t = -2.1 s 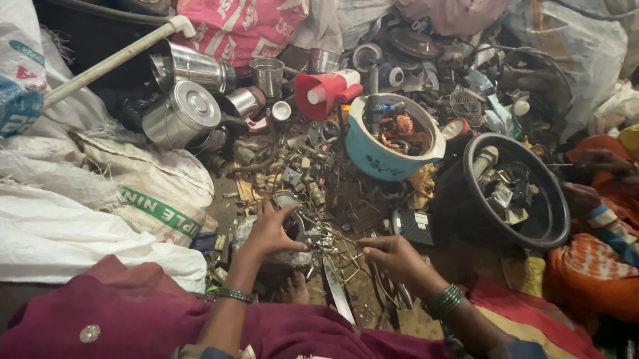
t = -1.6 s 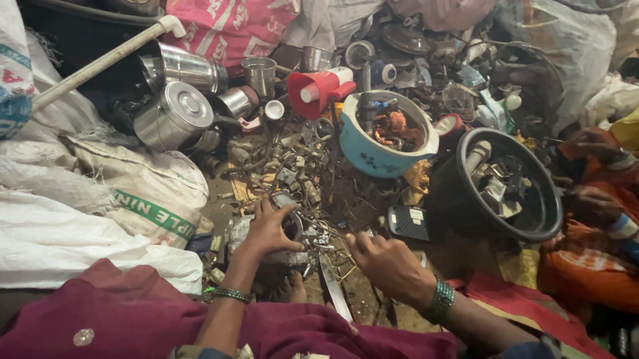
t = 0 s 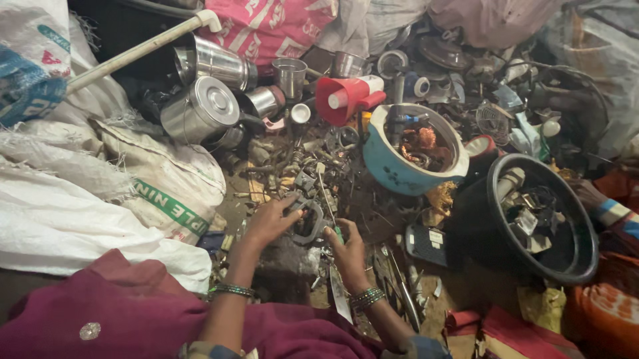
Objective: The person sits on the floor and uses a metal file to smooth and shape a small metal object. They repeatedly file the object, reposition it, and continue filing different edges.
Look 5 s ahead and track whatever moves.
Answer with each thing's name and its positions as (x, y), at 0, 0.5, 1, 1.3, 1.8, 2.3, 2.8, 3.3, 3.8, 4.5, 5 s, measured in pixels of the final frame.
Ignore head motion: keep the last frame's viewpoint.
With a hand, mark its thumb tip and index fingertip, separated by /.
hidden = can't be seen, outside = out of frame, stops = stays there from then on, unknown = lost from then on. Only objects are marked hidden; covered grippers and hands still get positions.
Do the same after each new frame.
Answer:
small grey metal motor part: (307, 220) (307, 220) (312, 220) (319, 217) (307, 220) (309, 216) (302, 208) (289, 206) (286, 209) (289, 215) (292, 211)
long thin file with green handle: (330, 211) (332, 210) (347, 206) (357, 198) (328, 198) (309, 183) (328, 203) (326, 228) (324, 236) (355, 237) (361, 244)
left hand: (301, 214)/(296, 196) (304, 211)/(297, 192) (308, 213)/(300, 193) (311, 212)/(306, 194) (285, 223)/(276, 208) (317, 244)/(310, 184) (309, 228)/(300, 192) (305, 211)/(274, 177) (305, 212)/(276, 185) (305, 211)/(282, 189) (310, 205)/(283, 189)
right hand: (326, 230)/(335, 220) (329, 228)/(335, 218) (337, 229)/(340, 219) (345, 221)/(348, 211) (325, 217)/(332, 201) (313, 216)/(319, 196) (330, 219)/(326, 209) (335, 242)/(333, 231) (328, 253)/(330, 240) (365, 257)/(368, 239) (376, 262)/(374, 248)

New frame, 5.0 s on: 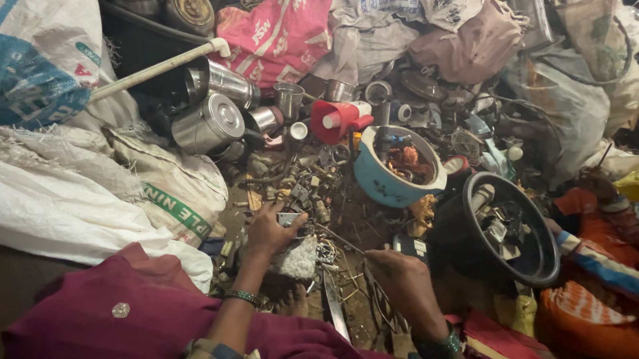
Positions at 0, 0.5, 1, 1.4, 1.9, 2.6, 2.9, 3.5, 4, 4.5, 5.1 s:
long thin file with green handle: (356, 249) (352, 250) (351, 249) (349, 247) (349, 245) (343, 230) (344, 228) (349, 228) (369, 215) (348, 244) (349, 245)
right hand: (370, 265)/(368, 253) (361, 266)/(359, 255) (360, 264)/(356, 255) (358, 260)/(354, 253) (355, 250)/(362, 258) (352, 237)/(361, 240) (360, 239)/(357, 228) (366, 237)/(363, 232) (379, 240)/(375, 230) (357, 257)/(358, 246) (357, 258)/(358, 248)

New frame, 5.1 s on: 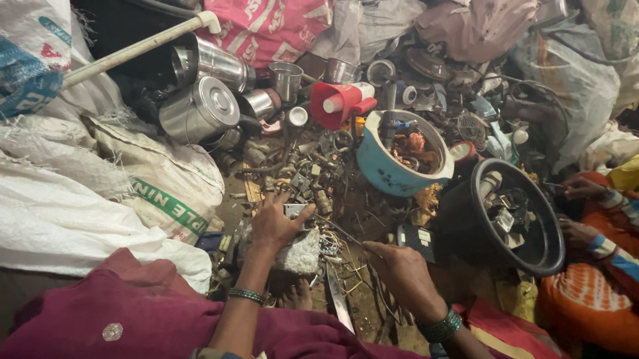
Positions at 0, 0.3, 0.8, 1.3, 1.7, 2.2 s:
long thin file with green handle: (356, 241) (356, 239) (355, 228) (356, 223) (349, 219) (361, 224)
right hand: (366, 255)/(366, 244) (366, 247)/(365, 246) (360, 235)/(364, 238) (374, 239)/(367, 222) (365, 232)/(357, 215) (370, 231)/(370, 224)

